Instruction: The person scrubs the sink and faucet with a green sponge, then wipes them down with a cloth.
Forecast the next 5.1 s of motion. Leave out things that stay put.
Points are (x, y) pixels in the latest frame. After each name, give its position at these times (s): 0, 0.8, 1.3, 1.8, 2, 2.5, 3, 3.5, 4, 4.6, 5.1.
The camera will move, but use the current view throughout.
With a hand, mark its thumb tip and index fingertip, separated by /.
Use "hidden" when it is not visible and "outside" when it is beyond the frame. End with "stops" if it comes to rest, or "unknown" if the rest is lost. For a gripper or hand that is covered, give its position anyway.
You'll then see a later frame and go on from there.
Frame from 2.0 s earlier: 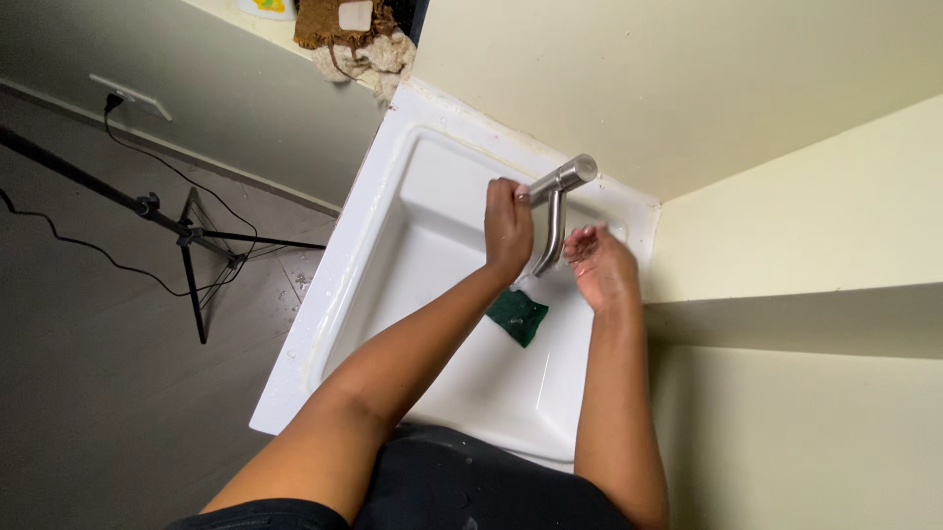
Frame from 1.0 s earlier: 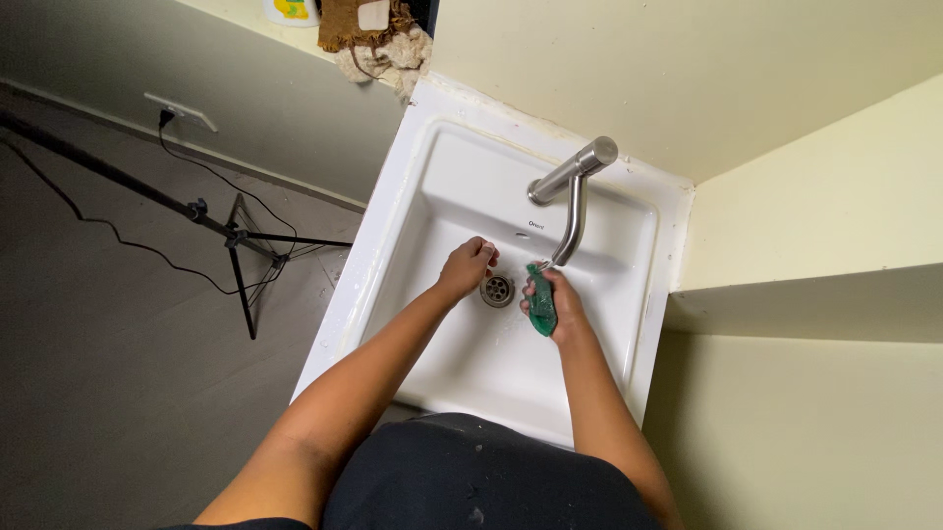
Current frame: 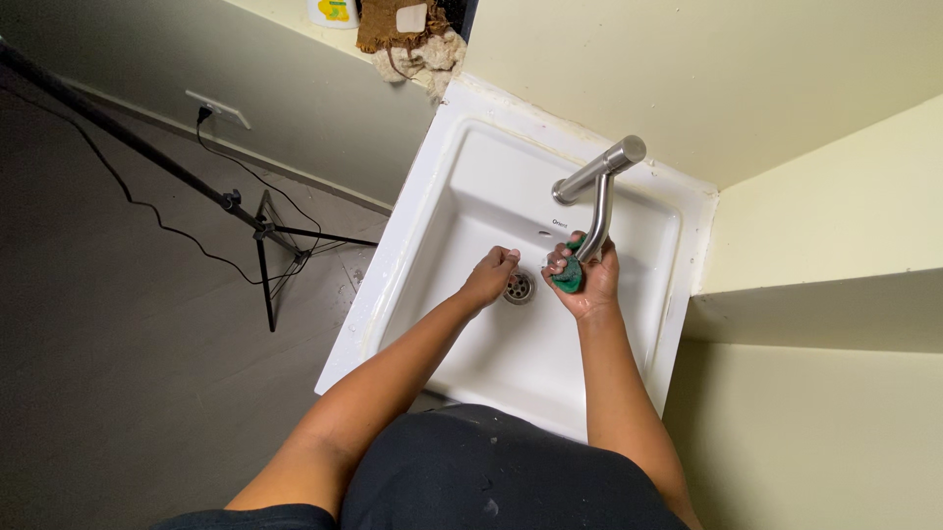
green scouring sponge: (569, 272) (576, 271) (570, 281) (565, 281) (565, 285) (565, 291) (532, 324) (532, 317) (516, 280) (498, 280) (478, 121)
left hand: (517, 251)/(514, 264) (673, 171)/(664, 101) (625, 173)/(650, 114) (624, 171)/(651, 116) (626, 172)/(653, 117) (611, 235)/(606, 161) (506, 274)/(472, 229) (513, 289)/(495, 261) (503, 306)/(499, 281) (468, 256)/(476, 249) (448, 168)/(415, 141)
right hand: (595, 237)/(579, 246) (592, 231)/(577, 221) (589, 231)/(569, 221) (586, 235)/(565, 223) (587, 236)/(563, 222) (574, 245)/(557, 229) (547, 260)/(538, 284) (550, 266)/(551, 285) (551, 243)/(527, 259) (511, 284)/(509, 255) (488, 118)/(482, 92)

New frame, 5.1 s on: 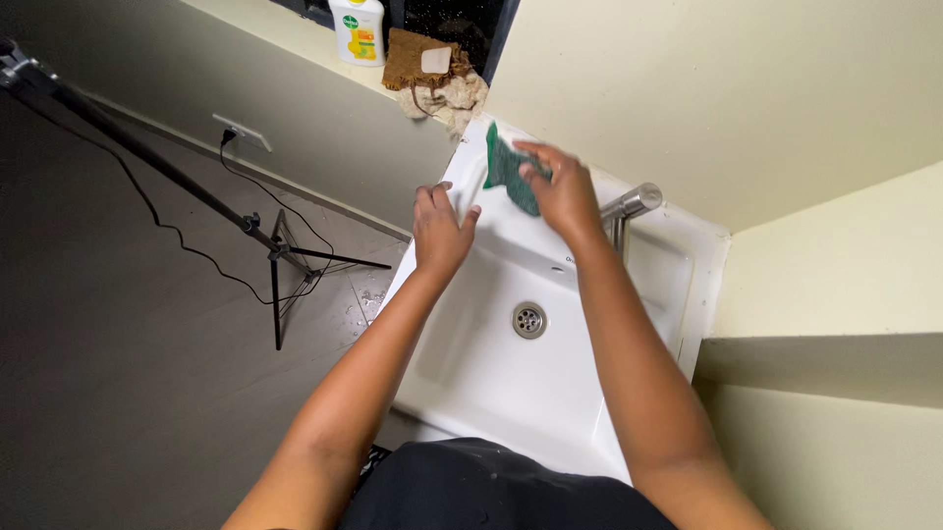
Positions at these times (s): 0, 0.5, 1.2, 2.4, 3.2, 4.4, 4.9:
green scouring sponge: (510, 169) (481, 142) (583, 188) (650, 224) (593, 215) (593, 260) (606, 259)
left hand: (476, 209)/(446, 183) (506, 201)/(450, 141) (520, 223)/(496, 143) (512, 265)/(509, 162) (509, 265)/(510, 163) (506, 265)/(510, 171) (505, 252)/(525, 190)
right hand: (519, 168)/(515, 144) (507, 150)/(479, 147) (605, 224)/(581, 192) (635, 232)/(637, 214) (617, 226)/(606, 214) (583, 279)/(595, 269) (584, 275)/(607, 259)

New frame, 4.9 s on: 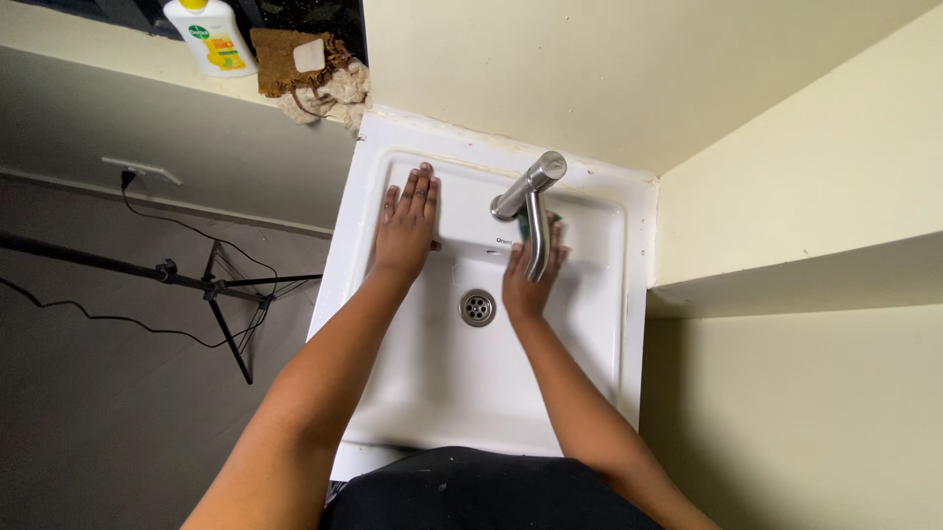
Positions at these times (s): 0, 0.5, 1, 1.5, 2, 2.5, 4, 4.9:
green scouring sponge: (536, 222) (442, 169) (429, 274) (510, 286) (511, 283) (511, 292) (488, 309) (488, 309)
left hand: (434, 241)/(432, 174) (390, 251)/(389, 202) (392, 241)/(379, 195) (537, 215)/(514, 148) (548, 189)/(541, 141) (548, 196)/(544, 147) (339, 278)/(320, 260) (334, 284)/(317, 261)
right hand: (519, 244)/(537, 221) (413, 196)/(451, 166) (423, 279)/(407, 250) (542, 249)/(503, 245) (530, 248)/(511, 231) (525, 245)/(506, 241) (523, 256)/(526, 260) (476, 247)/(453, 243)

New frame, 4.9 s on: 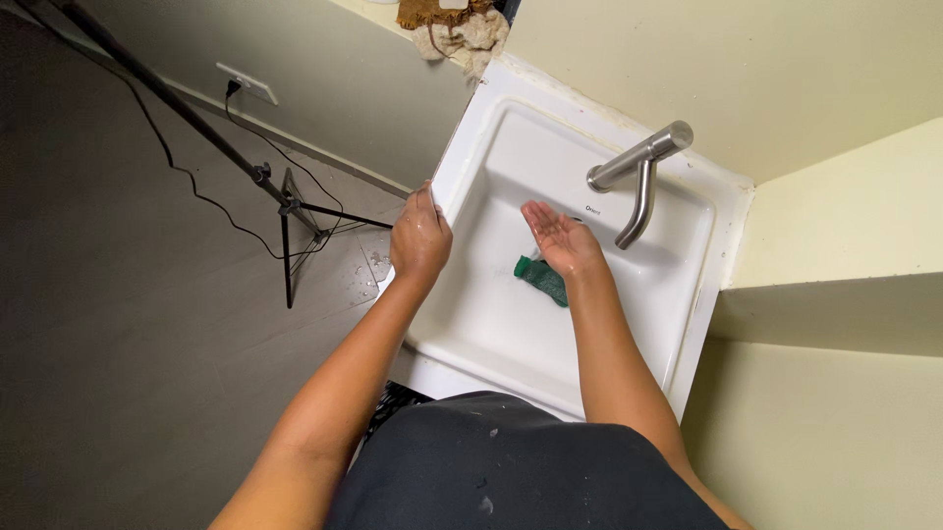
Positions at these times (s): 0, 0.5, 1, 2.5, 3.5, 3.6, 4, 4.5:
left hand: (434, 209)/(424, 183) (436, 208)/(427, 182) (671, 163)/(687, 102) (664, 169)/(696, 113) (662, 165)/(696, 113) (663, 168)/(696, 114) (593, 203)/(590, 153) (477, 241)/(496, 249)
right hand: (564, 215)/(544, 205) (596, 229)/(575, 221) (626, 234)/(615, 224) (602, 244)/(612, 241) (598, 252)/(602, 251) (599, 249)/(605, 251) (614, 244)/(620, 247) (514, 266)/(508, 278)

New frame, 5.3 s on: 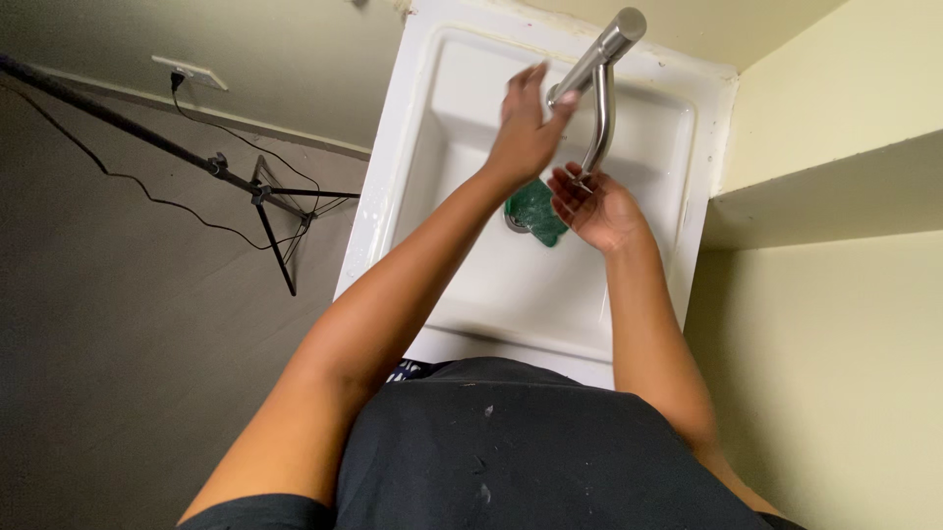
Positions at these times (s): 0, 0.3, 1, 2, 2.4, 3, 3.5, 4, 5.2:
green scouring sponge: (536, 211) (536, 211) (536, 211) (536, 211) (536, 211) (536, 211) (536, 211) (536, 211) (556, 181)
brown frayed cloth: outside outside outside outside outside outside outside outside (486, 211)
small white soap bar: outside outside outside outside outside outside outside (462, 26) hidden
left hand: (570, 98)/(541, 69) (668, 61)/(651, 44) (688, 57)/(673, 41) (524, 132)/(528, 156) (522, 184)/(513, 137) outside outside outside (479, 200)/(476, 196)
right hand: (584, 178)/(565, 177) (592, 155)/(572, 146) (585, 158)/(570, 147) (563, 182)/(553, 188) (521, 169)/(537, 156) outside outside (409, 1)/outside (566, 206)/(582, 191)

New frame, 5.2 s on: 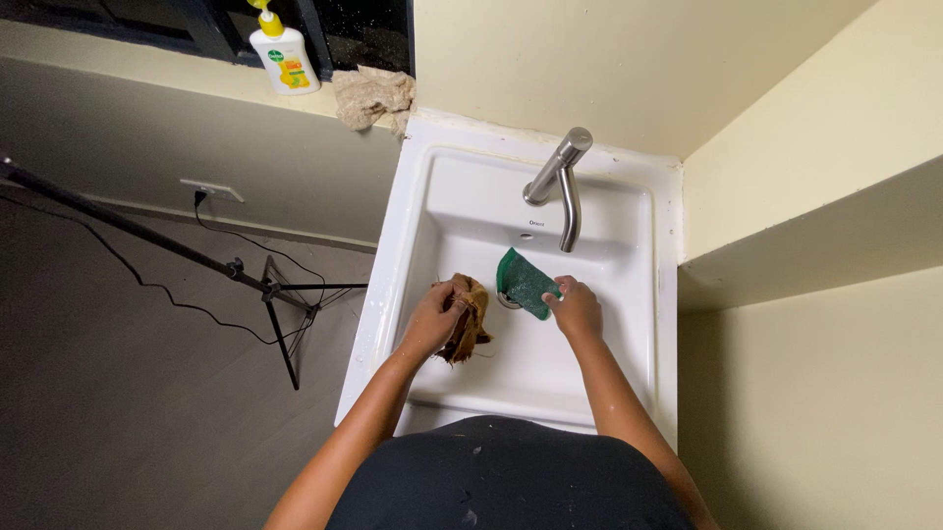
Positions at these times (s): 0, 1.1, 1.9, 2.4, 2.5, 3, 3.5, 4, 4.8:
green scouring sponge: (526, 283) (529, 270) (551, 271) (556, 278) (555, 272) (555, 283) (571, 287) (568, 296) (488, 211)
brown frayed cloth: (464, 317) (453, 300) stops
left hand: (461, 301)/(459, 296) (496, 277)/(487, 274) (538, 226)/(552, 251) (549, 251)/(556, 254) (546, 250)/(553, 258) (553, 243)/(576, 265) (559, 240)/(577, 260) (576, 264)/(580, 274) (498, 201)/(491, 232)
right hand: (546, 295)/(559, 280) (544, 269)/(549, 258) (586, 177)/(585, 128) (590, 174)/(592, 133) (591, 175)/(596, 134) (590, 178)/(594, 134) (591, 176)/(596, 132) (589, 178)/(596, 131) (546, 239)/(588, 189)

